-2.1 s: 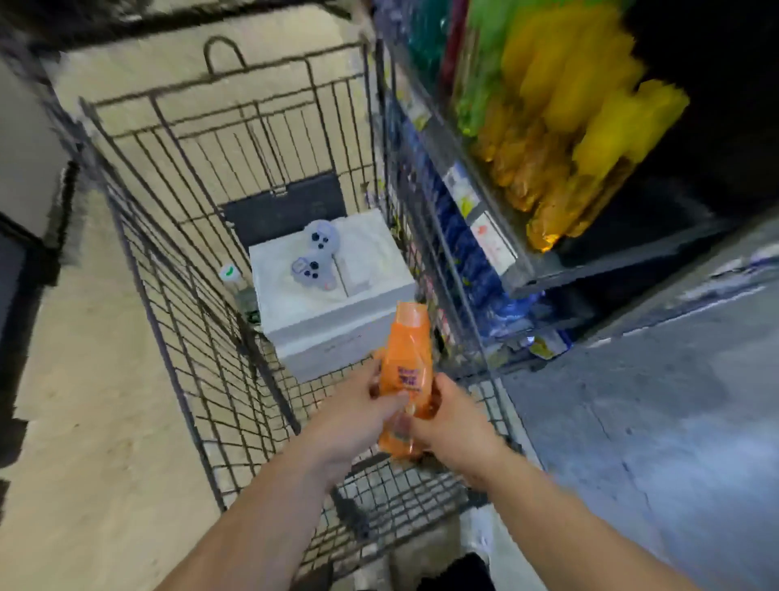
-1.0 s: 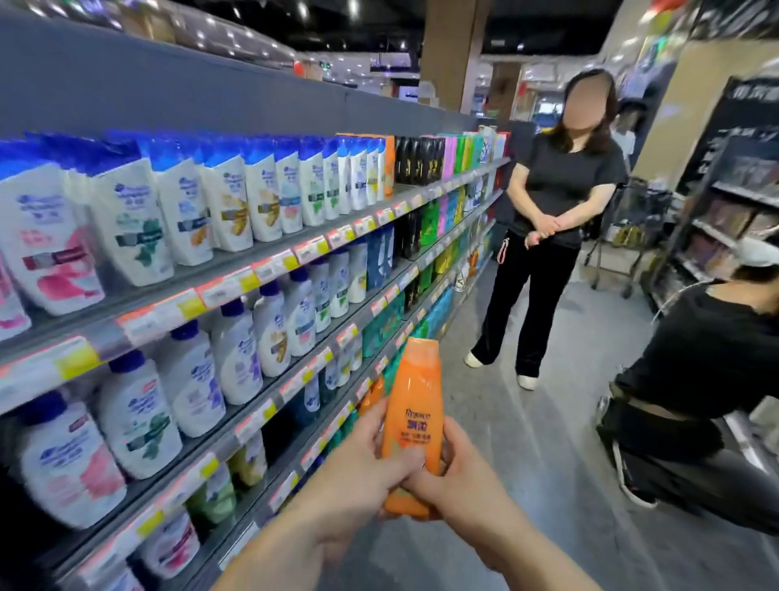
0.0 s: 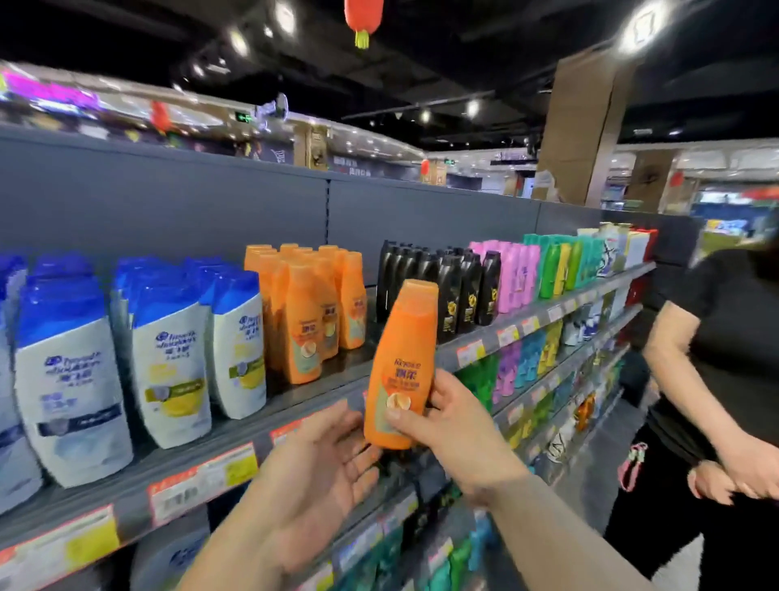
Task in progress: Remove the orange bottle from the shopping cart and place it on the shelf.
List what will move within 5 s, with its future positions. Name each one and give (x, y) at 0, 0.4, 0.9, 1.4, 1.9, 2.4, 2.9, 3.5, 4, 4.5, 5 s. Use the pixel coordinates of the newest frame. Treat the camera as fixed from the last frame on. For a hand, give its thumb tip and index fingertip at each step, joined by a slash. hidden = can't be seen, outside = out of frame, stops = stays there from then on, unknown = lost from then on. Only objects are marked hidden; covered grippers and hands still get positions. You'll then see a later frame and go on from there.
orange shampoo bottle with coconut label: (403, 363) (354, 309) (332, 317) (339, 313) stops
left hand: (353, 406)/(372, 418) (329, 355)/(346, 362) (328, 349)/(338, 361) (163, 505)/(167, 494) unknown
right hand: (387, 413)/(393, 381) (347, 341)/(350, 319) (338, 353)/(334, 329) (132, 537)/(136, 535) unknown

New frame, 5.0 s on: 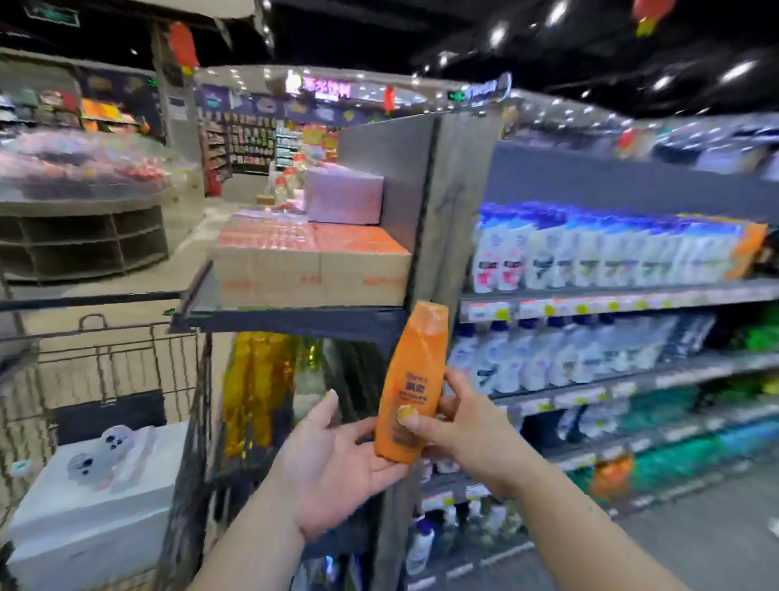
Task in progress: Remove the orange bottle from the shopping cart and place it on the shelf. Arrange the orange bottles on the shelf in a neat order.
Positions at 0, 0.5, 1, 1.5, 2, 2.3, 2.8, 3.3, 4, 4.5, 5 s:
orange shampoo bottle with lemon label: (411, 383) (762, 365) outside outside outside (755, 253) (749, 252) (769, 251) stops
left hand: (340, 386)/(402, 420) (699, 358)/(748, 398) outside (766, 276)/outside (752, 254)/(762, 271) (747, 256)/(746, 275) (763, 257)/(758, 274) (751, 222)/(733, 216) (751, 228)/(731, 221) (771, 231)/(750, 215) (766, 236)/(754, 221)
right hand: (405, 422)/(411, 381) (756, 399)/(755, 372) outside outside (777, 260)/(772, 251) (756, 265)/(750, 256) (753, 265)/(743, 255) (758, 226)/(743, 218) (759, 226)/(746, 220) (762, 225)/(748, 217) (772, 235)/(763, 227)

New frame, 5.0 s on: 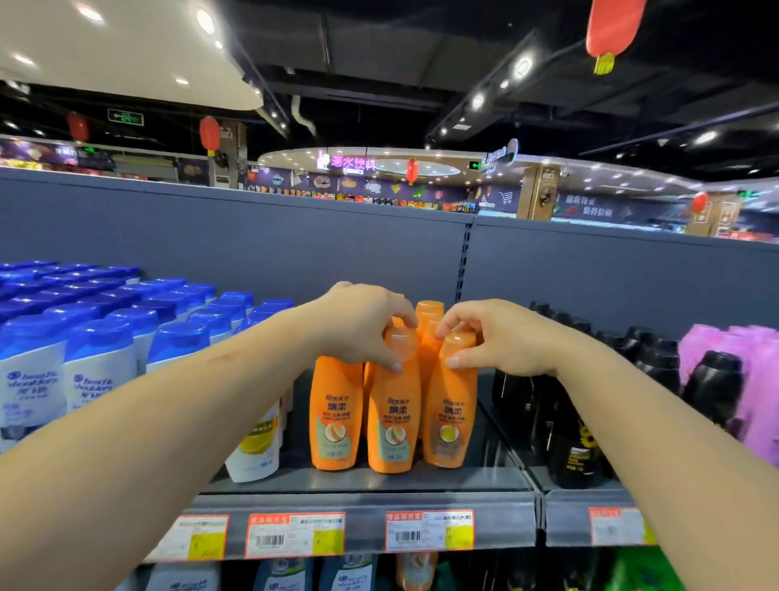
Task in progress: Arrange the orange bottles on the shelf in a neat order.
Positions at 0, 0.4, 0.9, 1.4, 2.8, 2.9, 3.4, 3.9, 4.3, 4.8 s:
left hand: (411, 362)/(421, 316) (411, 367)/(420, 316) (361, 330)/(360, 315) (403, 304)/(380, 304) (348, 306)/(337, 300) (364, 301)/(342, 295) (353, 344)/(353, 320) (372, 301)/(349, 295) (362, 322)/(358, 313) (368, 332)/(362, 316)
right hand: (441, 358)/(433, 333) (437, 360)/(429, 325) (426, 330)/(418, 317) (422, 319)/(419, 309) (381, 342)/(369, 326) (384, 345)/(371, 327) (385, 343)/(372, 327) (393, 305)/(388, 299) (431, 305)/(426, 306) (439, 345)/(432, 322)

